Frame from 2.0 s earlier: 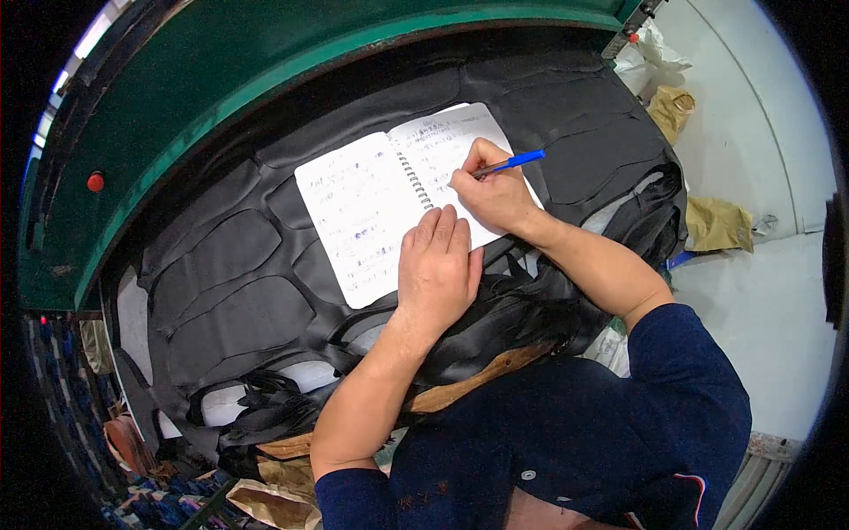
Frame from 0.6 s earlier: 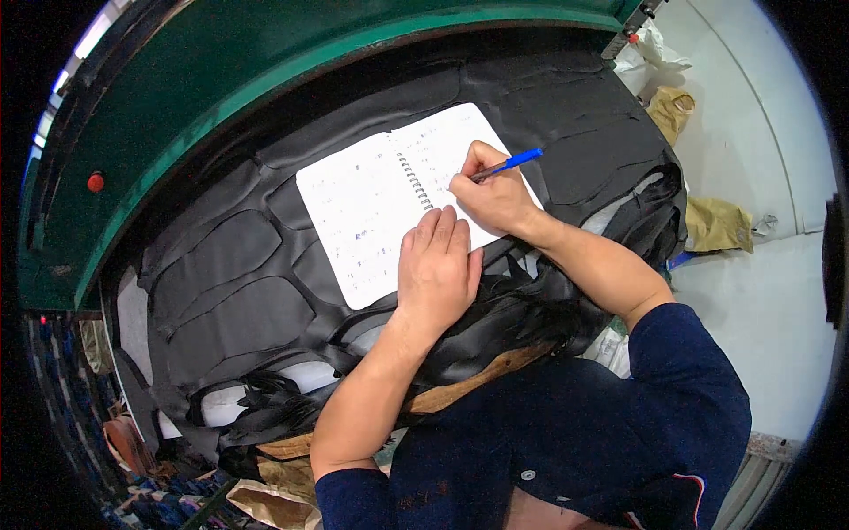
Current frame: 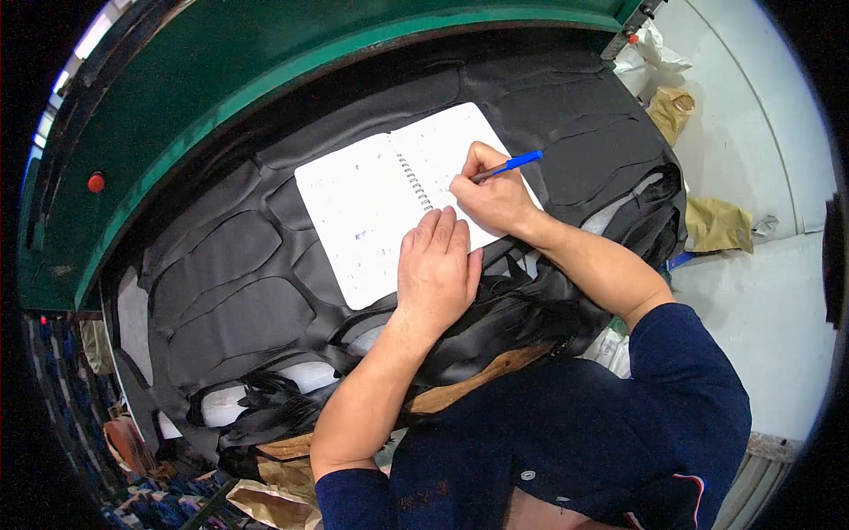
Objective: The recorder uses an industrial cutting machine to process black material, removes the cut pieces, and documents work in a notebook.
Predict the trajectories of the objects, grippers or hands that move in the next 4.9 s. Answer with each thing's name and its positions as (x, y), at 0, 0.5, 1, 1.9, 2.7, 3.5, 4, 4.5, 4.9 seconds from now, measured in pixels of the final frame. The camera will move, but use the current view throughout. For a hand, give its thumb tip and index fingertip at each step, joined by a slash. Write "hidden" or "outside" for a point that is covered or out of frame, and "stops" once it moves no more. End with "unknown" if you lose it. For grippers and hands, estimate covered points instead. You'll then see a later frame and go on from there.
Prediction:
blue ballpoint pen: (501, 168) (503, 168) (505, 166) (505, 165) (508, 166) (508, 163) (512, 163) (523, 152) (514, 157)
right hand: (455, 181)/(469, 181) (456, 177)/(469, 178) (457, 178)/(470, 178) (457, 179)/(472, 179) (460, 179)/(474, 178) (462, 176)/(476, 179) (464, 174)/(478, 177) (472, 154)/(480, 157) (465, 165)/(475, 167)

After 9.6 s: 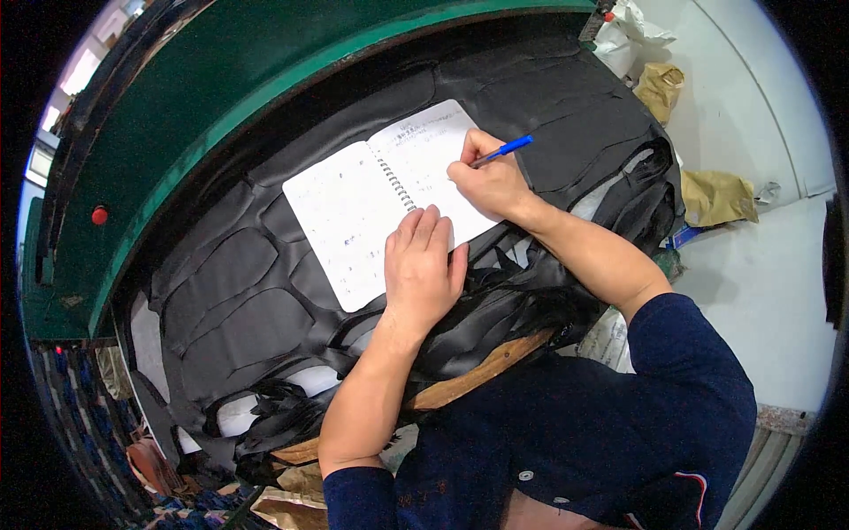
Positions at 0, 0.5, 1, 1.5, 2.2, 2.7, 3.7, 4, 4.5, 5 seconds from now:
blue ballpoint pen: (495, 154) (505, 147) (500, 150) (497, 151) (501, 150) (505, 147) (504, 159) (480, 176) stops
right hand: (452, 166)/(467, 167) (458, 160)/(473, 161) (458, 163)/(473, 165) (457, 166)/(471, 168) (460, 161)/(475, 163) (460, 158)/(475, 162) (453, 168)/(468, 171) (435, 189)/(448, 190) stops

